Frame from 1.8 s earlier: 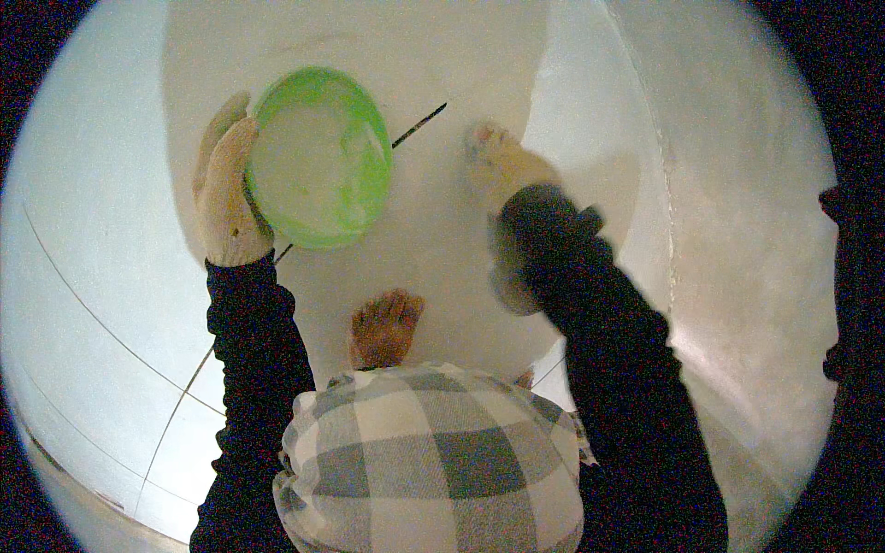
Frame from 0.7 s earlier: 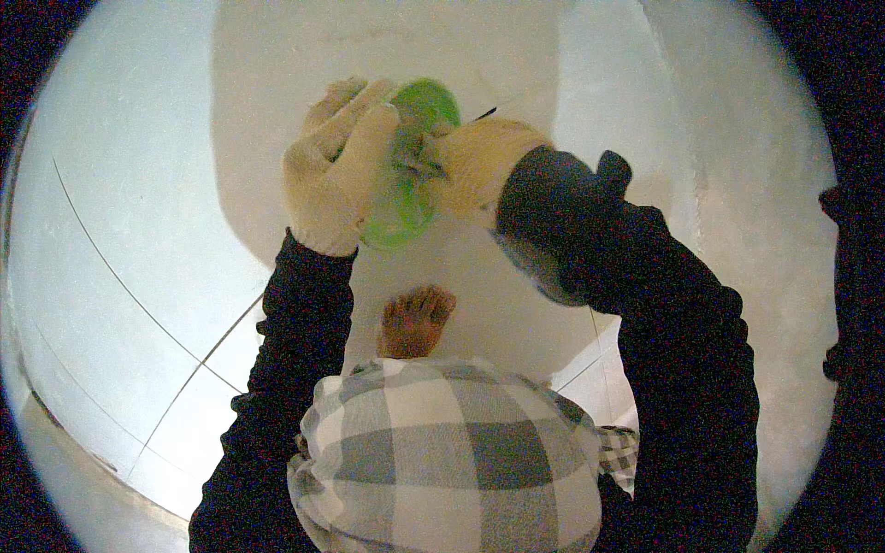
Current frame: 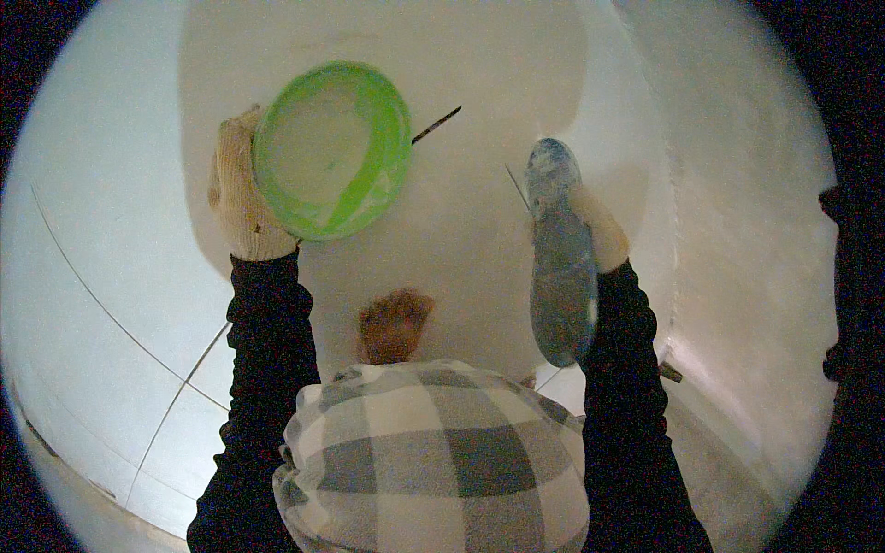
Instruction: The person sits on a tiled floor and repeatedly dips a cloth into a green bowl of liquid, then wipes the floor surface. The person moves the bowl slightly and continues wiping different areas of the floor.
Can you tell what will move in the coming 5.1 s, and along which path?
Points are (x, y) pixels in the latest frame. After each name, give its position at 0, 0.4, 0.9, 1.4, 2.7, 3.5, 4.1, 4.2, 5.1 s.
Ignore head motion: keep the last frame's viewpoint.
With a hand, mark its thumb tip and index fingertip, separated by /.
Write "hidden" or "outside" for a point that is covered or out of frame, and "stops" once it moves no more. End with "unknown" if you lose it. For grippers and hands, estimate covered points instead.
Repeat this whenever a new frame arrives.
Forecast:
green plastic bowl: (332, 151) (336, 149) (341, 144) (345, 146) (368, 136) (439, 129) (374, 106) (382, 106) (361, 108)
blue rubber flip-flop: (561, 252) (521, 251) (593, 244) (605, 275) (598, 271) (538, 240) (573, 262) (554, 261) (611, 261)
left hand: (283, 137)/(271, 109) (264, 144)/(262, 120) (259, 129)/(268, 107) (261, 124)/(277, 99) (326, 143)/(298, 90) (370, 105)/(370, 89) (259, 91)/(300, 73) (268, 88)/(293, 74) (297, 109)/(282, 82)
right hand: (563, 187)/(534, 196) (508, 183)/(514, 159) (535, 166)/(518, 136) (558, 231)/(543, 203) (576, 260)/(559, 224) (469, 200)/(444, 203) (578, 193)/(576, 185) (560, 193)/(574, 170) (570, 215)/(555, 185)

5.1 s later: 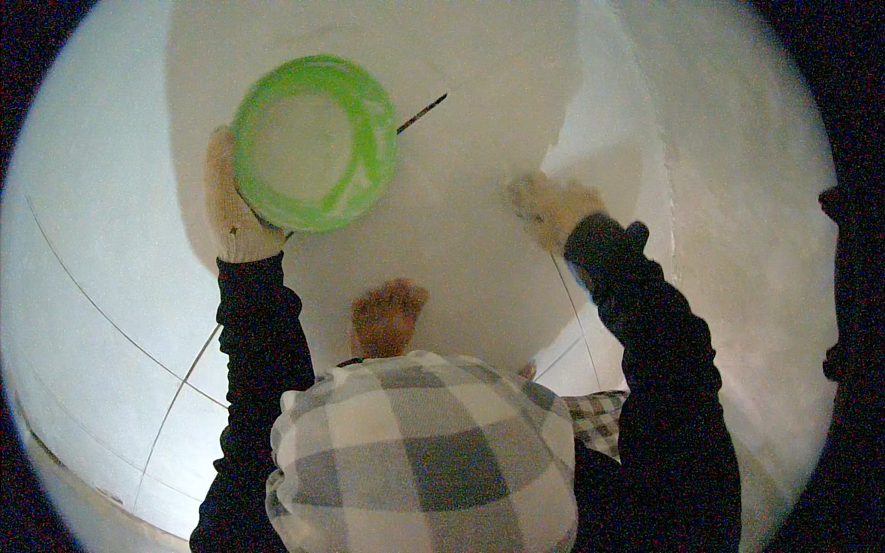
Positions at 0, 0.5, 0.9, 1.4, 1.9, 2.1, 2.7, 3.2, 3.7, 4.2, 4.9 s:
green plastic bowl: (314, 144) (303, 145) (308, 149) (312, 171) (310, 168) (308, 171) (329, 188) (349, 177) (352, 141) (354, 131) (330, 152)
blue rubber flip-flop: (570, 263) (504, 290) (481, 128) (585, 305) (538, 337) (534, 257) (481, 252) (459, 280) (583, 319) (550, 272) (566, 234)
left hand: (256, 154)/(244, 125) (219, 153)/(227, 128) (221, 154)/(238, 131) (239, 155)/(269, 128) (262, 161)/(242, 124) (220, 151)/(254, 129) (290, 161)/(293, 126) (287, 158)/(298, 132) (254, 153)/(294, 124) (247, 150)/(285, 119) (254, 159)/(271, 134)
right hand: (526, 220)/(512, 191) (492, 242)/(511, 208) (483, 125)/(459, 101) (535, 284)/(529, 263) (513, 285)/(517, 257) (527, 250)/(517, 217) (474, 259)/(461, 208) (367, 237)/(378, 230) (579, 268)/(562, 274) (535, 270)/(534, 240) (536, 221)/(519, 202)

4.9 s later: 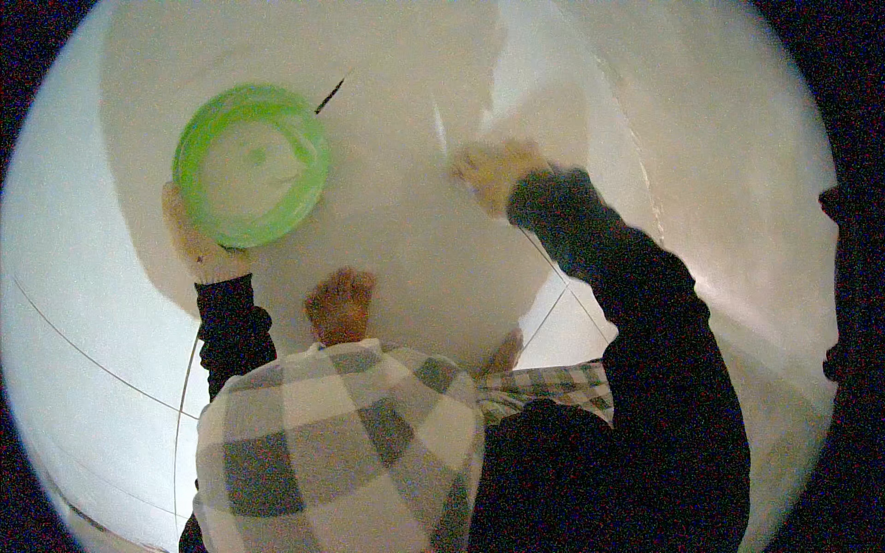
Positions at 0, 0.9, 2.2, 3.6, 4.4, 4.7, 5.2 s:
green plastic bowl: (252, 166) (266, 180) (237, 254) (297, 243) (244, 256) (265, 254) (274, 258)
blue rubber flip-flop: (514, 194) (402, 234) (507, 321) (390, 320) (450, 337) (452, 315) (482, 296)
left hand: (183, 189)/(198, 163) (192, 161)/(227, 143) (187, 251)/(187, 219) (282, 262)/(263, 235) (175, 258)/(204, 232) (198, 261)/(218, 250) (200, 250)/(234, 232)
right hand: (479, 187)/(459, 172) (377, 233)/(346, 196) (471, 283)/(475, 248) (329, 299)/(322, 282) (438, 296)/(446, 268) (437, 314)/(437, 290) (469, 296)/(465, 274)

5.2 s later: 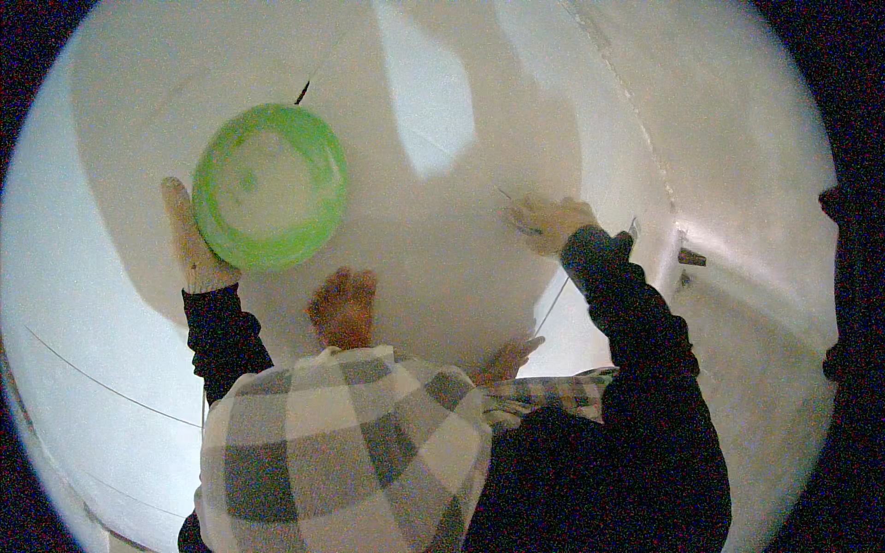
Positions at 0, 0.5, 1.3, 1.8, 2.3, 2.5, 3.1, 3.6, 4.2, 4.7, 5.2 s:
green plastic bowl: (270, 187) (294, 167) (342, 171) (339, 182) (252, 163) stops
blue rubber flip-flop: (542, 232) (404, 194) (535, 262) (537, 253) (560, 266) (500, 187) (509, 287) (525, 201) (525, 284) (565, 170) (584, 281)
left hand: (173, 188)/(220, 167) (238, 143)/(259, 122) (292, 165)/(310, 150) (272, 166)/(291, 156) (187, 193)/(199, 180) (186, 201)/(190, 194) (326, 253)/(330, 238) (332, 271)/(336, 254) (325, 251)/(329, 234) (323, 259)/(327, 242) (313, 288)/(319, 270)
right hand: (527, 233)/(517, 209) (394, 202)/(366, 156) (499, 234)/(479, 222) (511, 212)/(503, 191) (518, 214)/(515, 182) (494, 196)/(485, 167) (476, 225)/(483, 199) (435, 226)/(414, 206) (501, 230)/(511, 202) (499, 190)/(479, 170) (546, 247)/(534, 224)

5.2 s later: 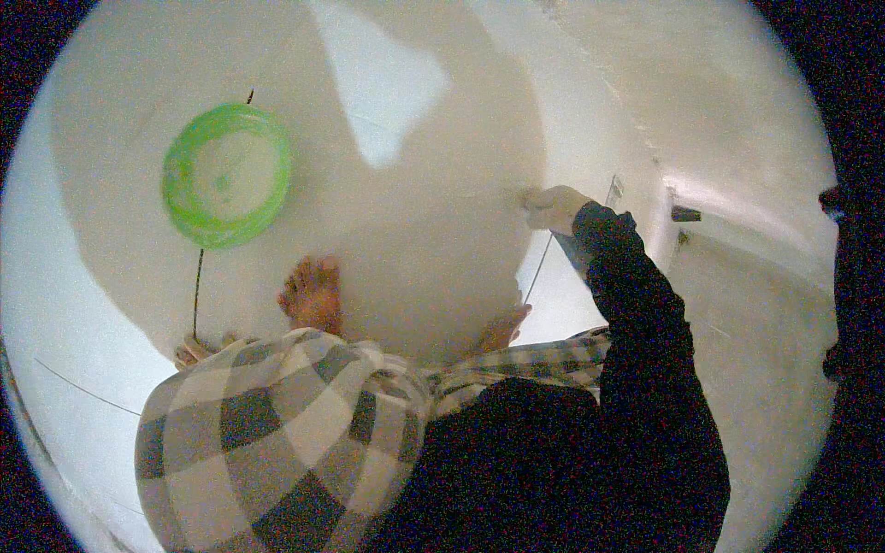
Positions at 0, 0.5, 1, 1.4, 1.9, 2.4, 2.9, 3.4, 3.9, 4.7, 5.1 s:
green plastic bowl: (227, 176) (227, 176) (227, 176) (227, 176) (227, 176) (260, 173) (333, 177) (356, 179) (419, 180) (478, 180) (479, 193)
blue rubber flip-flop: (570, 249) (542, 231) (513, 168) (592, 238) (559, 236) (509, 234) (437, 251) (457, 240) (570, 279) (556, 261) (570, 212)
left hand: (300, 286)/(305, 269) (295, 297)/(301, 280) (287, 314)/(291, 296) (283, 301)/(288, 283) (210, 317)/(209, 299) (197, 178)/(196, 159) (298, 203)/(294, 169) (333, 227)/(323, 183) (392, 231)/(372, 185) (445, 217)/(424, 182) (439, 217)/(443, 201)
right hand: (526, 220)/(512, 200) (519, 229)/(518, 215) (432, 190)/(410, 176) (547, 213)/(527, 179) (524, 215)/(515, 204) (492, 197)/(473, 186) (370, 215)/(370, 175) (398, 207)/(385, 206) (558, 237)/(534, 224) (523, 237)/(516, 191) (511, 228)/(493, 208)

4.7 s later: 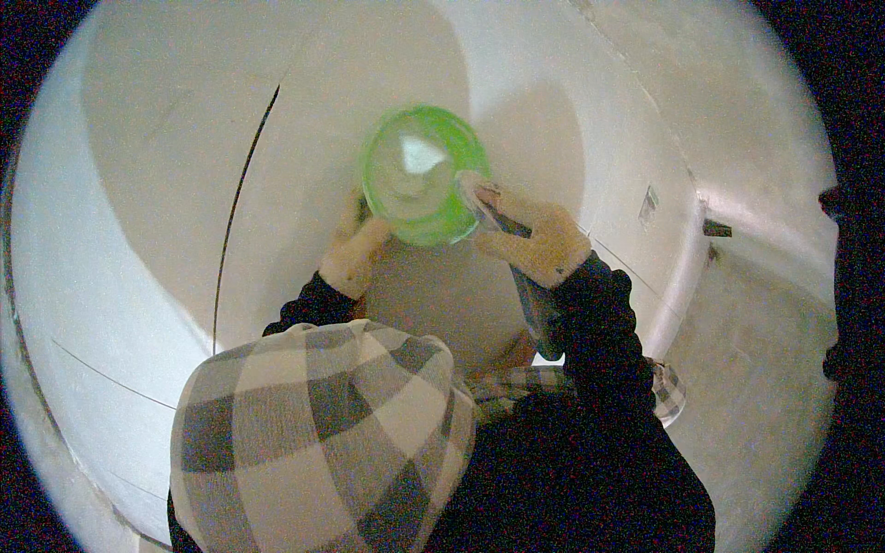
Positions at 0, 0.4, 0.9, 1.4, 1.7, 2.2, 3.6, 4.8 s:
green plastic bowl: (425, 174) (431, 189) (435, 191) (444, 194) (442, 198) (432, 204) (390, 208) (338, 174)
blue rubber flip-flop: (526, 270) (548, 210) (547, 191) (565, 195) (546, 207) (548, 263) (555, 288) hidden
left hand: (394, 216)/(384, 179) (391, 217)/(406, 198) (396, 218)/(404, 203) (412, 222)/(420, 205) (405, 226)/(414, 201) (412, 247)/(397, 201) (344, 263)/(350, 238) (296, 272)/(274, 206)
right hand: (483, 240)/(482, 186) (475, 228)/(453, 205) (475, 212)/(450, 189) (485, 212)/(461, 188) (468, 220)/(454, 196) (515, 237)/(503, 224) (540, 259)/(543, 232) (499, 142)/(479, 131)

